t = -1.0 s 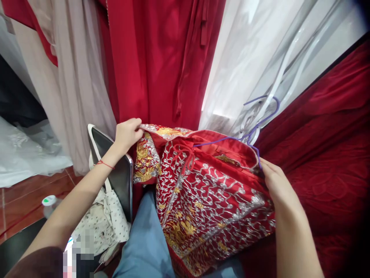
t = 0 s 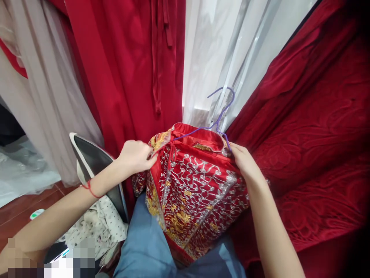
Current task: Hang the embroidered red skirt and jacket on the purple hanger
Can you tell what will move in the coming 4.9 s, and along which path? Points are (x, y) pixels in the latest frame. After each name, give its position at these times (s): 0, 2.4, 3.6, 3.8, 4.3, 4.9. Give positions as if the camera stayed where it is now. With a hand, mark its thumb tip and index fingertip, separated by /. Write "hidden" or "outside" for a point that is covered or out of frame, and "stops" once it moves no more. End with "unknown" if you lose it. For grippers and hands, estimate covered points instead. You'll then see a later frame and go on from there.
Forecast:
embroidered red and gold jacket: (155, 151) (171, 162) (182, 157) (184, 157) (183, 157) (240, 169)
embroidered red skirt: (194, 197) (201, 245) (213, 247) (214, 252) (212, 251) (209, 249)
purple hanger: (216, 124) (218, 121) (220, 118) stops
left hand: (158, 156)/(147, 159) (216, 148)/(214, 145) (234, 147)/(219, 141) (239, 142)/(221, 140) (243, 145)/(221, 140) (249, 146)/(224, 141)
right hand: (224, 143)/(216, 143) (223, 181)/(219, 178) (237, 163)/(243, 161) (234, 163)/(241, 169) (241, 163)/(242, 169) (295, 170)/(282, 164)

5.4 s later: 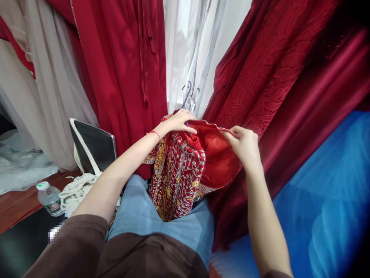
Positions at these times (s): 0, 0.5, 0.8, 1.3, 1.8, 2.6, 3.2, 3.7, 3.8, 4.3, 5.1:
embroidered red and gold jacket: (205, 143) (179, 137) (159, 149) (150, 153) (160, 152) (158, 150) (167, 148) (167, 149) (166, 148) (186, 157) (176, 150)
embroidered red skirt: (178, 178) (178, 174) (178, 174) (178, 174) (178, 174) (177, 175) (181, 174) (183, 177) (180, 176) (166, 185) (166, 185)
left hand: (196, 133)/(196, 123) (194, 125)/(196, 115) (170, 127)/(164, 118) (163, 119)/(154, 121) (164, 119)/(157, 122) (179, 138)/(180, 133) (201, 128)/(201, 129) (205, 125)/(200, 125) (203, 125)/(199, 124) (170, 121)/(165, 121) (153, 136)/(152, 135)
right hand: (221, 131)/(225, 138) (209, 155)/(209, 150) (213, 153)/(222, 148) (229, 150)/(228, 148) (212, 148)/(209, 148) (212, 133)/(212, 137) (221, 129)/(222, 134) (217, 130)/(218, 135) (217, 132)/(217, 136) (184, 151)/(185, 150) (178, 157)/(180, 163)

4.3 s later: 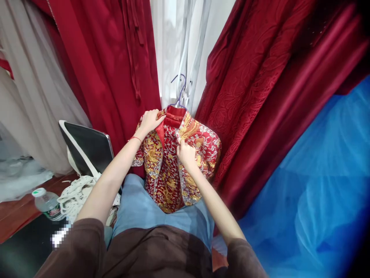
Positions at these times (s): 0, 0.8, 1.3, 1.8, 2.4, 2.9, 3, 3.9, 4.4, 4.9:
embroidered red and gold jacket: (182, 151) (173, 144) (179, 154) (180, 154) (176, 146) (174, 147) (175, 143) (176, 148) (175, 145) (182, 150)
left hand: (164, 116)/(159, 116) (148, 132)/(147, 132) (153, 180)/(154, 178) (163, 177)/(162, 184) (138, 120)/(141, 126) (130, 123)/(133, 124) (128, 122)/(132, 121) (156, 116)/(149, 120) (155, 136)/(150, 132) (153, 180)/(154, 179)
right hand: (180, 145)/(181, 144) (175, 152)/(177, 156) (176, 178)/(176, 183) (166, 177)/(168, 187) (207, 136)/(214, 131) (210, 129)/(211, 132) (211, 127)/(212, 132) (199, 122)/(203, 133) (186, 157)/(188, 158) (173, 184)/(174, 186)

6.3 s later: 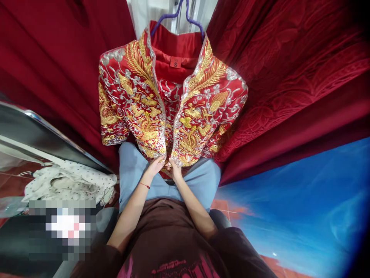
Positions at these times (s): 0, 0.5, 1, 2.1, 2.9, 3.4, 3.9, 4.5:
left hand: (165, 155)/(166, 157) (162, 158)/(162, 157) (162, 159)/(161, 160) (165, 162)/(164, 157) (165, 161)/(163, 157) (165, 162)/(164, 156) (163, 163)/(161, 161) (165, 165)/(165, 163)
right hand: (169, 158)/(169, 161) (165, 163)/(166, 158) (163, 168)/(163, 163) (166, 164)/(168, 161) (166, 163)/(168, 162) (168, 162)/(169, 161) (162, 166)/(163, 169) (165, 166)/(166, 168)

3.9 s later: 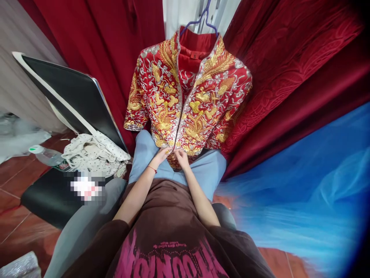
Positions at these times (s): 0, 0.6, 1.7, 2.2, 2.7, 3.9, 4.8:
embroidered red and gold jacket: (186, 98) (186, 98) (186, 98) (187, 100) (187, 99) (181, 107) (182, 105)
right hand: (172, 150)/(172, 153) (175, 150)/(176, 153) (175, 148)/(174, 153) (175, 142)/(173, 147) (179, 124)/(175, 127) (185, 73)/(180, 75) (186, 75)/(182, 88)

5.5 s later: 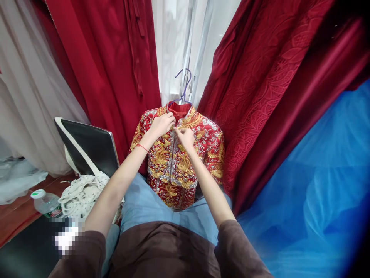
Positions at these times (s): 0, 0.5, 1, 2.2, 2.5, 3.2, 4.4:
left hand: (174, 122)/(173, 124) (173, 115)/(170, 109) (172, 101)/(170, 98) (155, 117)/(145, 122) (155, 117)/(147, 121) (156, 117)/(149, 120) (157, 118)/(150, 121)
right hand: (174, 126)/(176, 136) (184, 119)/(185, 113) (194, 109)/(194, 108) (200, 118)/(206, 124) (198, 120)/(205, 120) (173, 142)/(186, 124) (174, 138)/(186, 123)

